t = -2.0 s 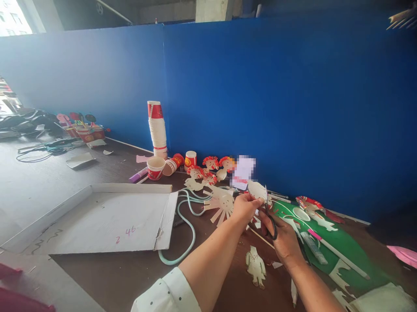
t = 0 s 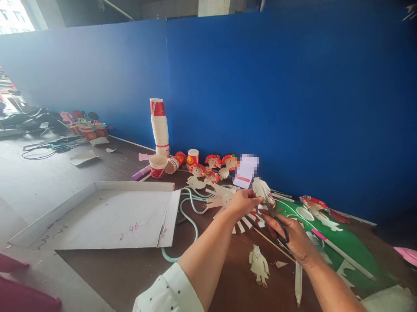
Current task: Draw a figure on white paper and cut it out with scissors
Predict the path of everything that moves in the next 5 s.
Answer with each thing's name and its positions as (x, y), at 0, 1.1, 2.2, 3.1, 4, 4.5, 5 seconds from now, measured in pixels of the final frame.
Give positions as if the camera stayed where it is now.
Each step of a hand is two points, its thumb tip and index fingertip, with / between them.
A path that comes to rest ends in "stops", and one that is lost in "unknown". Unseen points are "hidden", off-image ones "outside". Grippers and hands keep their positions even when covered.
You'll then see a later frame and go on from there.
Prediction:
right hand: (266, 216)/(266, 228) (266, 216)/(261, 220) (265, 216)/(259, 219) (264, 217)/(267, 229) stops

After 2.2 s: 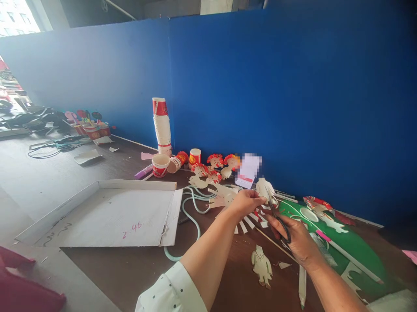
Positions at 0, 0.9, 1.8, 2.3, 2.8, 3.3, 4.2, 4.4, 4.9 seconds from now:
right hand: (268, 216)/(262, 220) (267, 217)/(270, 230) (267, 216)/(270, 231) (268, 215)/(272, 232) (266, 219)/(271, 230) (267, 216)/(273, 233) (267, 217)/(268, 227) (267, 217)/(272, 230) (267, 216)/(275, 235)

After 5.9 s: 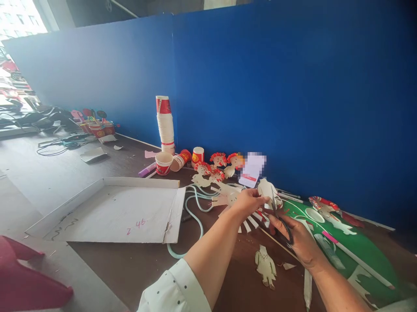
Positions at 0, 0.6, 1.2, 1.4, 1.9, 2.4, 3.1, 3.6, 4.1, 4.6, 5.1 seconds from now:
right hand: (270, 215)/(272, 230) (271, 216)/(272, 229) (271, 214)/(273, 230) (271, 216)/(268, 222) (270, 215)/(265, 218) (271, 214)/(278, 235) (270, 217)/(280, 236) (270, 216)/(274, 231) (270, 214)/(275, 233) (270, 215)/(279, 235) (271, 215)/(281, 237)

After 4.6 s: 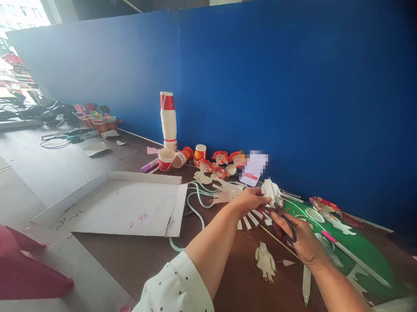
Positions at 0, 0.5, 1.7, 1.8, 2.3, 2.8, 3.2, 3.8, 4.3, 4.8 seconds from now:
white paper figure cutout: (271, 192) (271, 192) (270, 193) (270, 193) (270, 194) (269, 195) (268, 193) (276, 200) (288, 206) (294, 202)
black-handled scissors: (281, 216) (281, 215) (279, 215) (279, 216) (279, 218) (278, 219) (275, 217) (299, 211) (298, 215) (302, 216)
left hand: (272, 199)/(270, 201) (274, 199)/(270, 201) (270, 200)/(266, 201) (269, 200)/(264, 202) (269, 203)/(263, 203) (268, 203)/(259, 204) (264, 199)/(256, 201) (274, 206)/(269, 207) (277, 208)/(278, 205) (282, 208)/(280, 209)
right hand: (271, 212)/(279, 232) (272, 212)/(281, 234) (270, 215)/(278, 234) (269, 216)/(278, 234) (269, 218)/(277, 235) (268, 220)/(266, 224) (266, 221)/(259, 217) (288, 208)/(282, 200) (291, 210)/(290, 205) (295, 206)/(293, 207)

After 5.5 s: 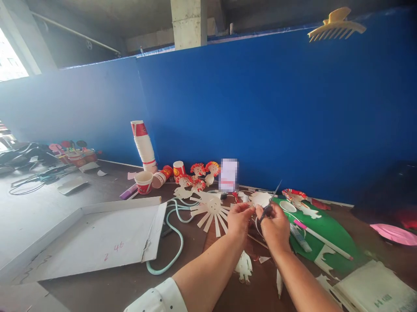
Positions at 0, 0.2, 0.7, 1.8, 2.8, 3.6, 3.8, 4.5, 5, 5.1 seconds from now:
white paper figure cutout: (260, 199) (260, 200) (258, 200) (253, 202) (262, 198) (249, 196) (250, 196) (248, 198) stops
left hand: (257, 206)/(250, 205) (258, 207)/(252, 210) (258, 206)/(256, 208) (254, 207)/(252, 208) (239, 201)/(241, 207) (254, 205)/(249, 208) (255, 206)/(249, 208) (257, 208)/(249, 209) (257, 211)/(252, 210) (257, 211)/(252, 210)

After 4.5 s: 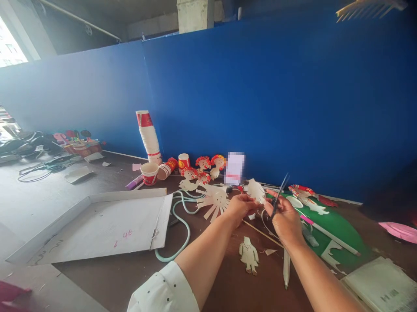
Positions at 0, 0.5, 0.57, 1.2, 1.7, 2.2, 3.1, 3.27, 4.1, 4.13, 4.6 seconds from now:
white paper figure cutout: (255, 192) (255, 193) (255, 193) (253, 193) (252, 197) (252, 199) (251, 198) (251, 199) (254, 203) stops
black-handled scissors: (275, 205) (275, 205) (275, 205) (265, 206) (272, 202) (262, 214) stops
left hand: (266, 202)/(257, 203) (265, 205)/(259, 204) (265, 205)/(259, 204) (256, 200)/(248, 185) (252, 207)/(252, 208) (254, 191)/(247, 193) (251, 189)/(248, 191) (252, 191)/(250, 192) (256, 192)/(253, 197) (256, 192)/(252, 197) (259, 195)/(252, 197)
right hand: (264, 201)/(267, 190) (264, 201)/(268, 189) (264, 201)/(267, 189) (255, 210)/(254, 197) (260, 205)/(261, 192) (250, 213)/(246, 210) (248, 216)/(246, 212) (248, 215)/(248, 215) (252, 212)/(249, 213) stops

